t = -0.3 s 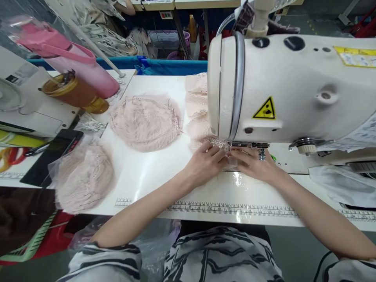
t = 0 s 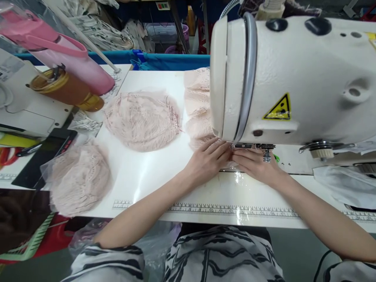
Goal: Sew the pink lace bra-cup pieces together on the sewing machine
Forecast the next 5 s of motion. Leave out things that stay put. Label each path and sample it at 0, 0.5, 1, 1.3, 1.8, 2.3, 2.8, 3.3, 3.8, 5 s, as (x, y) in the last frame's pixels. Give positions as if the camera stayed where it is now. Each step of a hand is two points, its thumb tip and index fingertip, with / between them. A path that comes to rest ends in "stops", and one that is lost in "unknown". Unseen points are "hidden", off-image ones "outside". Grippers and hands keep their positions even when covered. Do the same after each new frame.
green thread snips: (275, 158) (275, 158) (275, 158) hidden hidden hidden hidden hidden (267, 149) (243, 147)
left hand: (227, 158)/(231, 153) (222, 160)/(232, 150) (219, 161)/(231, 149) (218, 160)/(232, 152) (219, 162)/(232, 152) (221, 158)/(231, 153) (221, 159)/(231, 153) (220, 159)/(232, 153) (221, 161)/(234, 154) (221, 162)/(235, 157)
right hand: (237, 159)/(234, 160) (235, 163)/(224, 162) (234, 166)/(223, 163) (242, 155)/(233, 150) (242, 150)/(235, 145) (241, 148)/(239, 149) (239, 145)/(239, 143) unknown

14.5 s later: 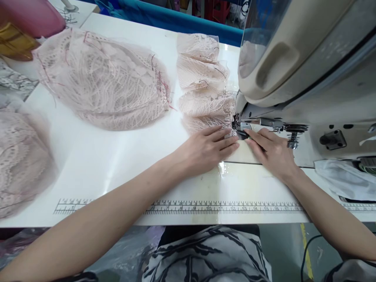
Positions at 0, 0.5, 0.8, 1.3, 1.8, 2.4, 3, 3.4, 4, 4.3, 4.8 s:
pink lace cup piece in a stitched chain: (207, 124) (208, 123) (208, 124) (208, 124) (208, 124) (207, 124) (207, 124) (208, 125) (214, 126) (224, 126) (225, 124)
green thread snips: (246, 136) (246, 136) (246, 136) (245, 137) (246, 136) (245, 136) (246, 136) (265, 137) hidden hidden hidden
right hand: (248, 141)/(245, 131) (248, 140)/(245, 131) (248, 141)/(244, 131) (248, 140)/(245, 131) (249, 140)/(244, 131) (248, 140)/(244, 131) (250, 139)/(247, 130) (258, 136)/(265, 134) (247, 144)/(243, 137) (254, 139)/(246, 136) (252, 136)/(241, 134)

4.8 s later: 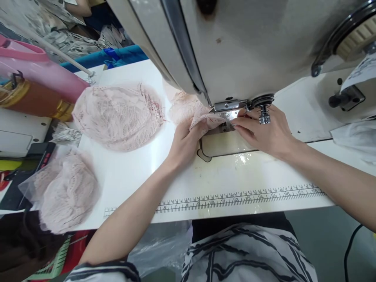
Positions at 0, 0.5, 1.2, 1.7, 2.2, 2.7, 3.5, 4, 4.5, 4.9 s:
left hand: (206, 119)/(214, 121) (207, 118)/(214, 126) (199, 126)/(210, 122) (217, 126)/(219, 122) (216, 127)/(219, 125) (218, 126)/(222, 128) (218, 125)/(220, 124) stops
right hand: (238, 123)/(231, 124) (231, 125)/(226, 121) (232, 122)/(227, 121) (231, 121)/(227, 120) (230, 122)/(227, 122) (231, 122)/(227, 124) (231, 120)/(229, 123) (229, 121)/(227, 125) (234, 121)/(231, 122) (239, 117)/(237, 120)

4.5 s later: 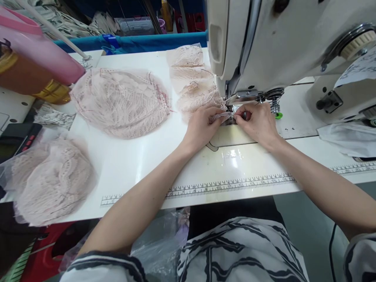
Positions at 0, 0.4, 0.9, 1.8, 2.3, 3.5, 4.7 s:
pink lace cup piece in a stitched chain: (211, 112) (212, 112) (210, 116) (205, 117) (205, 117) (205, 115) (205, 113)
left hand: (226, 116)/(228, 116) (227, 116)/(228, 117) (222, 129)/(228, 127) (224, 136)/(231, 120) (226, 136)/(229, 122) (220, 133)/(228, 121) (215, 133)/(225, 119)
right hand: (239, 115)/(236, 116) (244, 112)/(242, 115) (242, 120)/(239, 116) (237, 129)/(230, 129) (239, 126)/(230, 129) (238, 127)/(229, 130) (236, 128)/(226, 128)

